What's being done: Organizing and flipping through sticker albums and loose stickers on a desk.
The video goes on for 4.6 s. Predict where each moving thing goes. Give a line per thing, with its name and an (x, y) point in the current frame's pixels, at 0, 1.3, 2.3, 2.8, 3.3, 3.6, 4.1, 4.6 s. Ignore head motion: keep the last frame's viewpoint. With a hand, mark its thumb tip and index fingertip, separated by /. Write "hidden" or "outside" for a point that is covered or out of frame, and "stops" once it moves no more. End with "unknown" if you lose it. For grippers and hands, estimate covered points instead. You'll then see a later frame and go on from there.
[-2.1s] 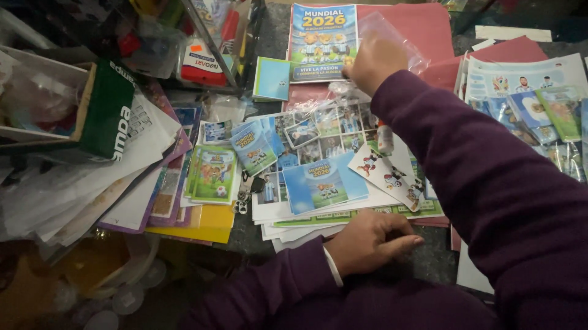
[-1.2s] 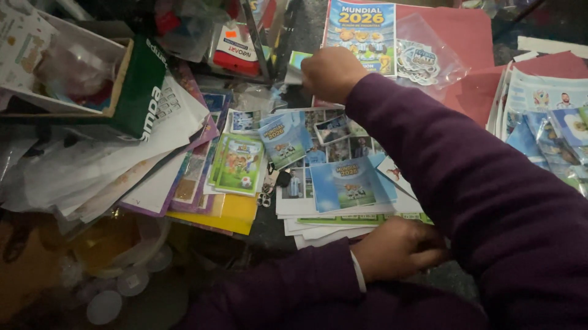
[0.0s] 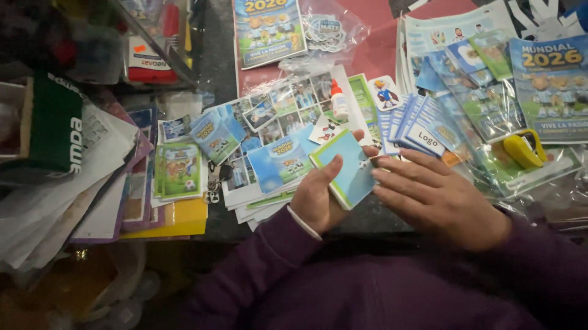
stack of small light-blue and green booklets: (345, 169) (374, 189) (389, 169) (363, 175) (368, 189) (364, 190) (356, 194) (349, 182)
left hand: (334, 158)/(361, 135) (373, 195)/(399, 174) (368, 180)/(385, 162) (358, 175)/(383, 157) (374, 193)/(389, 181) (375, 201)/(386, 185) (353, 198)/(363, 195) (323, 201)/(314, 206)
right hand: (399, 207)/(379, 186) (398, 228)/(396, 150) (427, 179)/(443, 128) (387, 234)/(381, 192) (381, 226)/(377, 164) (373, 227)/(366, 165) (378, 187)/(374, 176) (364, 171)/(367, 162)

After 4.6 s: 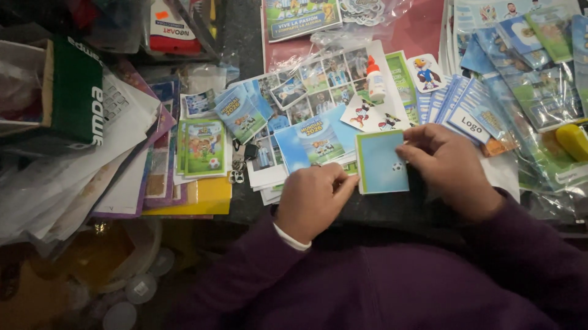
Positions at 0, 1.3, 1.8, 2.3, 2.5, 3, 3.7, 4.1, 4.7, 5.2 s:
stack of small light-blue and green booklets: (382, 162) (378, 165) (378, 165) (378, 165) (378, 165) (378, 165) (378, 165) (378, 165) (388, 168) (370, 122)
left hand: (359, 180)/(348, 184) (183, 159)/(174, 159) (225, 162)/(181, 148) (219, 163)/(174, 147) (220, 165)/(171, 145) (223, 169)/(171, 138) (281, 161)/(252, 124) (345, 178)/(331, 141) (385, 197)/(397, 134) (364, 157)/(377, 75)
right hand: (402, 150)/(404, 142) (412, 169)/(417, 152) (398, 183)/(398, 163) (411, 187)/(412, 167) (407, 196)/(407, 170) (391, 204)/(388, 164) (410, 201)/(411, 170) (527, 181)/(537, 175) (534, 201)/(556, 198) (534, 207)/(547, 200)

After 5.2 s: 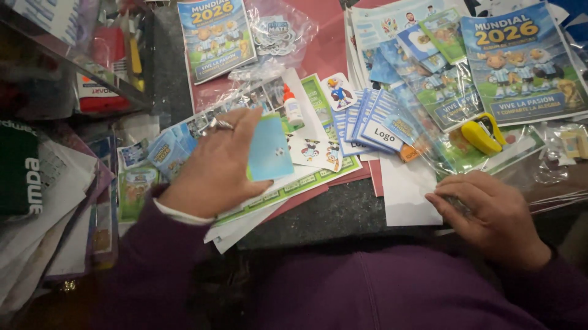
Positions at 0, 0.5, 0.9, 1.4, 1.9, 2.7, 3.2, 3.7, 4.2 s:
stack of small light-blue and green booklets: (266, 148) (196, 36) (201, 38) (206, 44) stops
blue striped Logo card: (384, 128) (384, 128) (384, 128) (384, 128) (384, 128) (373, 129) (350, 137) (289, 191) (278, 194)
left hand: (269, 182)/(258, 107) (199, 67)/(175, 2) (202, 67)/(191, 18) (231, 59)/(225, 29) (364, 142)/(368, 115) (363, 146)/(373, 92) (338, 166)/(342, 104) (285, 227)/(272, 162) (260, 228)/(235, 172)
right hand: (432, 201)/(441, 193) (419, 197)/(427, 185) (409, 194)/(419, 183) (389, 158)/(391, 147) (394, 156)/(400, 151) (429, 185)/(434, 169) (419, 189)/(422, 175) (405, 171)/(407, 161) (374, 188)/(376, 178)

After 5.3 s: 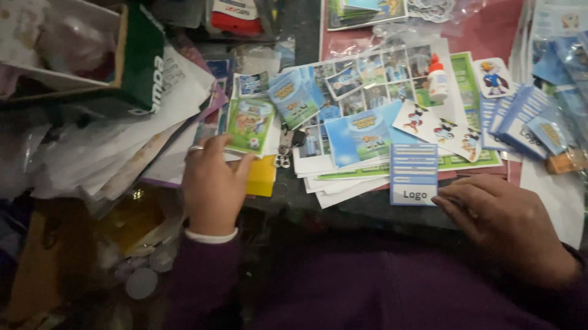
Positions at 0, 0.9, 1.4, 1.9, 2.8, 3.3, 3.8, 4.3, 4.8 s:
plastic-bagged album with mini booklets: (570, 69) (570, 69) (570, 69) (570, 69) (570, 69) outside outside outside outside
small stack of green cartoon soccer covers: (249, 126) (285, 116) stops
left hand: (251, 155)/(229, 140) (273, 158)/(263, 141) (353, 157)/(341, 156) (322, 160)/(307, 161) (391, 155)/(372, 152) (385, 149)/(372, 148) (389, 150)/(373, 149) (392, 148)/(375, 149) (389, 143)/(372, 146)
right hand: (438, 206)/(445, 196) (463, 189)/(486, 188) unknown

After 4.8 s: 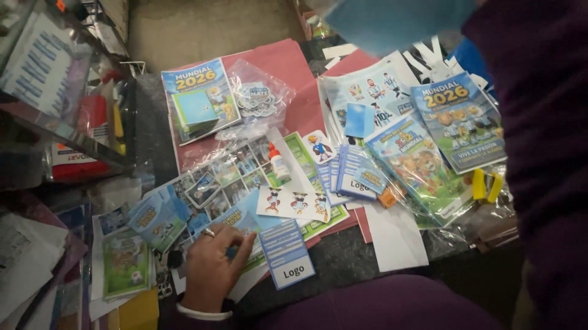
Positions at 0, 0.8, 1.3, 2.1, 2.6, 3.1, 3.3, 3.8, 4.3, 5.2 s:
plastic-bagged album with mini booklets: (400, 20) (324, 85) stops
small blue Mundial sticker packet: (359, 120) (359, 120) (359, 120) (359, 120) (358, 129) (356, 123) (358, 134) (305, 224) (304, 248) (143, 219)
left hand: (253, 235)/(240, 243) (254, 237)/(240, 245) (248, 231)/(243, 225) (246, 229)/(237, 236) (242, 231)/(234, 239) (242, 232)/(235, 241) (243, 231)/(236, 237) (304, 237)/(298, 218) (285, 264)/(285, 263) (147, 235)/(152, 253)
right hand: (429, 1)/(422, 9) (325, 132)/(316, 127) (454, 125)/(459, 115) (423, 166)/(429, 161) (356, 142)/(366, 122) (369, 130)/(376, 129) (383, 128)/(377, 128) (333, 217)/(323, 210) (323, 234)/(324, 234) (380, 217)/(380, 217)

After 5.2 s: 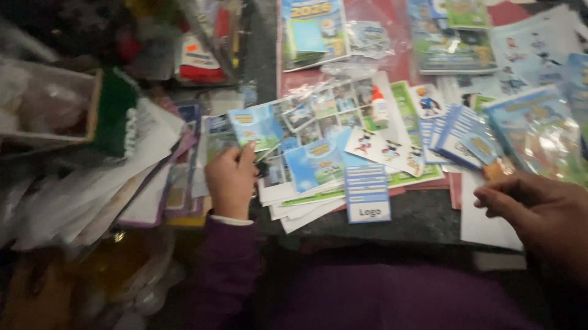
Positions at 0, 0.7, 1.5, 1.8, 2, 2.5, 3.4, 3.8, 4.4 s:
small blue Mundial sticker packet: (252, 128) (264, 134) (270, 133) stops
folded blue Mundial packet wrapper: (482, 147) (482, 147) (484, 150) (518, 153) (490, 143) (419, 179) (427, 178) (418, 195) (409, 213)
left hand: (251, 144)/(250, 161) (260, 154)/(242, 172) (300, 171)/(289, 176) (312, 172)/(301, 176) (336, 179)/(331, 173) (398, 190)/(398, 194) (403, 204)/(405, 192) (421, 227)/(409, 164) (408, 236)/(403, 163)
right hand: (485, 191)/(484, 192) (534, 187)/(542, 183) (488, 165)/(505, 148) (514, 151)/(520, 149) (549, 147)/(540, 147) (468, 174)/(461, 179) (430, 194)/(436, 150) (413, 224)/(439, 158) (405, 232)/(432, 179)

